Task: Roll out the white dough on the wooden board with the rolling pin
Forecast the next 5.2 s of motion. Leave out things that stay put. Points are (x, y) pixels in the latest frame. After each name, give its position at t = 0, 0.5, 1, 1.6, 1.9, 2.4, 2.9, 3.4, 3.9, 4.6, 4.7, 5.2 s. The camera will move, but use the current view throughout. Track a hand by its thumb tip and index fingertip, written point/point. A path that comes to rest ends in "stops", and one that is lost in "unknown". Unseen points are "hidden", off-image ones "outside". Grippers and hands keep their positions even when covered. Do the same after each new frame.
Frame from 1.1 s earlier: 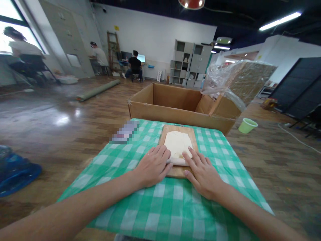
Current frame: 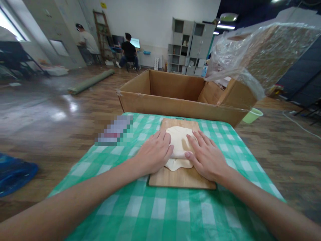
wooden rolling pin: (179, 154) (181, 160) (187, 170) (180, 152) (177, 144) (179, 147) (186, 159) (179, 141) (180, 146) (186, 169) (187, 171) (186, 174)
left hand: (172, 145)/(170, 146) (173, 158)/(171, 158) (172, 177)/(170, 172) (179, 140)/(172, 131) (176, 125)/(174, 123) (177, 133)/(174, 131) (185, 158)/(178, 139) (179, 126)/(178, 122) (182, 136)/(179, 130) (188, 195)/(183, 159) (188, 203)/(183, 164) (187, 216)/(184, 170)
right hand: (185, 153)/(188, 136) (185, 179)/(187, 150) (186, 212)/(192, 170) (185, 153)/(184, 138) (183, 135)/(181, 128) (183, 138)/(186, 128) (190, 171)/(193, 144) (185, 136)/(182, 131) (186, 144)/(188, 132) (193, 211)/(195, 170) (195, 218)/(197, 176) (197, 232)/(198, 181)

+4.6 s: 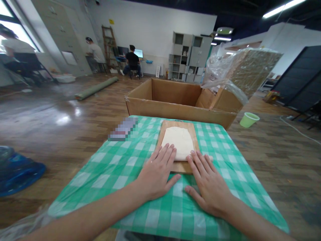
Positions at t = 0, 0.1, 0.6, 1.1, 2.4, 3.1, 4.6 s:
wooden rolling pin: (180, 157) (181, 158) (180, 161) (179, 154) (180, 151) (177, 144) (177, 137)
left hand: (181, 176)/(178, 150) (181, 182)/(178, 153) (180, 191)/(178, 157) (181, 163)/(178, 142) (177, 152)/(177, 140) (175, 141)/(173, 132) (177, 131)/(170, 121)
right hand: (185, 189)/(187, 157) (186, 193)/(188, 161) (187, 202)/(188, 164) (186, 174)/(186, 148) (183, 169)/(186, 143) (181, 142)/(180, 132) (178, 132)/(181, 124)

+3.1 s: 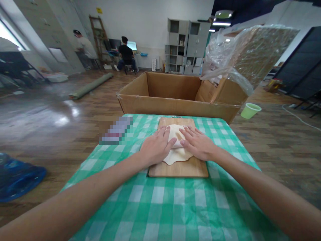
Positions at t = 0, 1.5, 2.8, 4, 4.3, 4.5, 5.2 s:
wooden rolling pin: (176, 144) (176, 136) (175, 127) (176, 122) (175, 123) (175, 123) (176, 129)
left hand: (174, 141)/(171, 131) (176, 129)/(168, 119) (172, 120)/(171, 118) (169, 114)/(167, 117) (171, 117)/(171, 118) (171, 118)/(172, 118) (174, 129)/(170, 124)
right hand: (180, 143)/(179, 130) (176, 131)/(180, 121) (179, 114)/(181, 118) (181, 114)/(184, 118) (182, 120)/(182, 120) (182, 122)/(181, 123) (180, 131)/(183, 122)

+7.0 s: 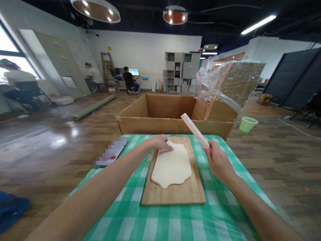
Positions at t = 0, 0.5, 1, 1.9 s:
wooden rolling pin: (198, 135) (202, 134) (207, 131) (198, 139)
white dough sheet: (172, 164) (172, 161) (176, 130) (177, 163)
left hand: (173, 151)/(166, 148) (175, 140)/(170, 136) (169, 137)/(172, 136) (167, 156)/(167, 148)
right hand: (205, 148)/(205, 147) (208, 147)/(208, 147) (212, 145)/(211, 145) (204, 150)/(204, 150)

